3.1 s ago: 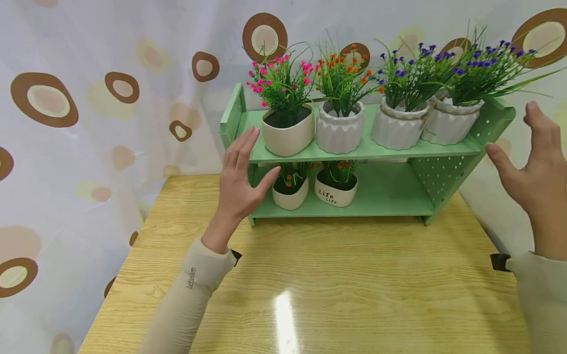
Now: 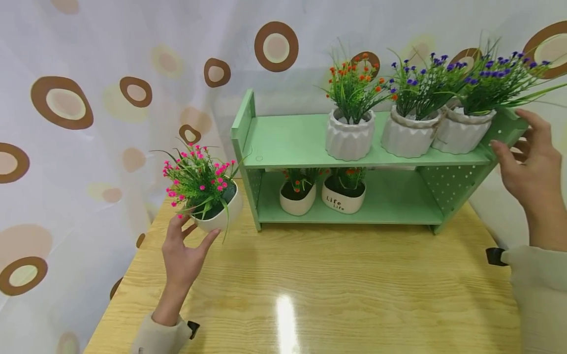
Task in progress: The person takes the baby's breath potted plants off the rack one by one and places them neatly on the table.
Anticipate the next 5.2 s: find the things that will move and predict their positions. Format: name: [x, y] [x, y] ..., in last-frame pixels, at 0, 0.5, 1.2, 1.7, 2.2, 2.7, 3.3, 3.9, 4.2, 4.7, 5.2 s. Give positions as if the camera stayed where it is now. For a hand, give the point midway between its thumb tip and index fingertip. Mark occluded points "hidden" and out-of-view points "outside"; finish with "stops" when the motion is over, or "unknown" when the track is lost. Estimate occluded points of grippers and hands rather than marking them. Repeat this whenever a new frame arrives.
cream pot with pink flowers: [214, 198] [218, 191] [231, 197] [233, 201] [233, 202] stops
left hand: [217, 218] [223, 205] [237, 205] [238, 207] [238, 207] [236, 210] [234, 210] [216, 198] [216, 173] [307, 142] [345, 122]

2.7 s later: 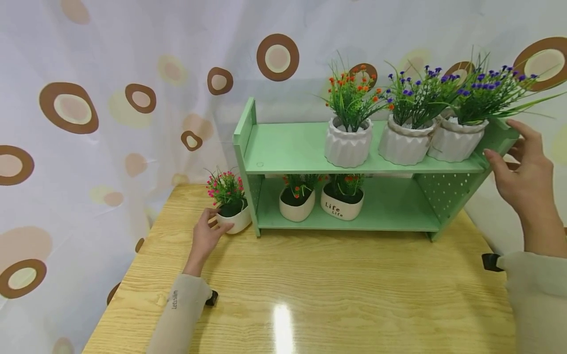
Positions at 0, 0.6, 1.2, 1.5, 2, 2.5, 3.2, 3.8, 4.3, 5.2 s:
white ribbed pot with orange flowers: [349, 129] [349, 129] [349, 129] [349, 129] [349, 129] [349, 130] [348, 131] [344, 133] [331, 150] [288, 193]
left hand: [236, 215] [234, 214] [217, 202] [218, 178] [307, 148] [344, 129] [349, 134] [345, 137] [331, 155] [288, 195]

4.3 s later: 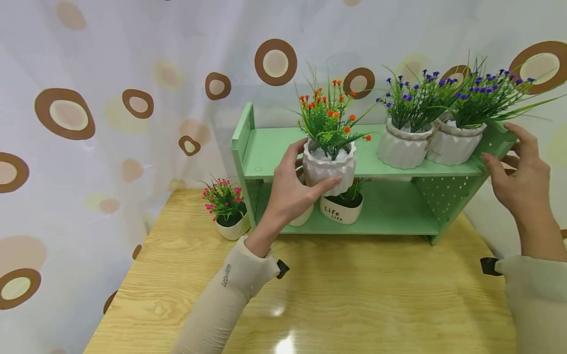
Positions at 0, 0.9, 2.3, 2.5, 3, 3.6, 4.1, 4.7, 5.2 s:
white ribbed pot with orange flowers: [330, 153] [287, 197] [182, 209] [182, 208] [187, 210] [190, 214] [191, 215] stops
left hand: [330, 158] [287, 199] [193, 211] [192, 209] [197, 212] [200, 215] [201, 216] stops

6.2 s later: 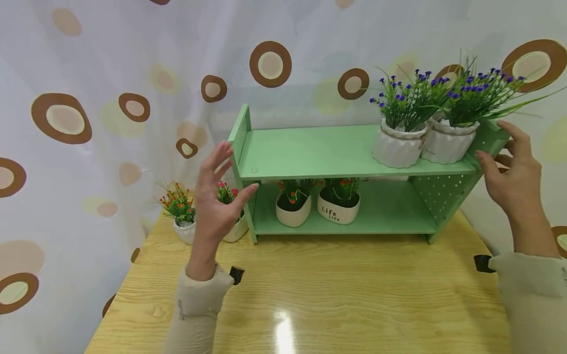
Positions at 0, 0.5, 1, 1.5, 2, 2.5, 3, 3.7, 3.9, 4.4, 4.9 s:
white ribbed pot with purple flowers: [401, 129] [401, 129] [404, 129] [399, 130] [394, 132] [377, 142] [354, 162] [307, 207] [297, 215] [263, 234] [231, 246]
left hand: [252, 164] [365, 134] [396, 128] [397, 134] [390, 136] [373, 146] [349, 166] [309, 212] [298, 221] [268, 238] [236, 242]

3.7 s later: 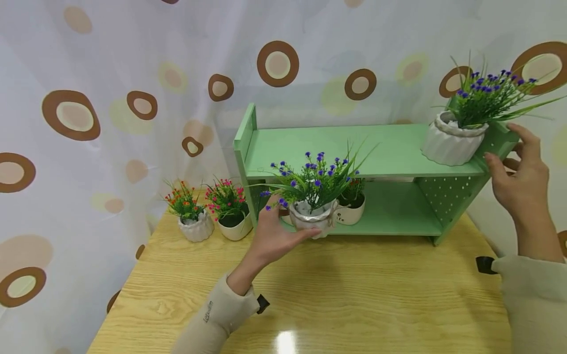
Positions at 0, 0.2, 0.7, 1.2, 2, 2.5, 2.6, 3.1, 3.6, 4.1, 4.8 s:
white ribbed pot with purple flowers: [313, 206] [302, 214] [268, 233] [236, 244] [226, 250] [226, 255] stops
left hand: [315, 212] [304, 221] [273, 237] [241, 241] [233, 247] [232, 252] [232, 254] [231, 256] [230, 258] [231, 258] [211, 239]

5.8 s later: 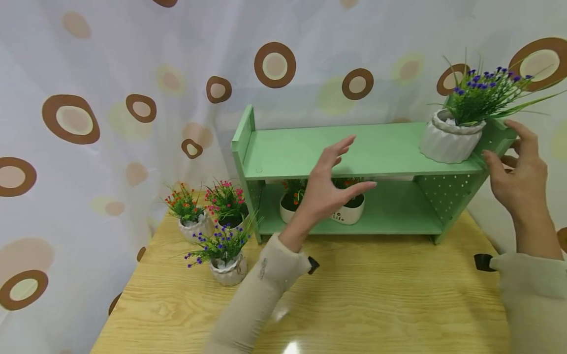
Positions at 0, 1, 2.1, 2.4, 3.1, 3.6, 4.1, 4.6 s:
white ribbed pot with purple flowers and long leaves: [457, 124] [458, 124] [437, 134] [428, 137] [404, 161] [383, 183] [351, 203] [311, 219]
left hand: [368, 162] [455, 140] [430, 143] [421, 144] [390, 170] [369, 194] [344, 211] [310, 227]

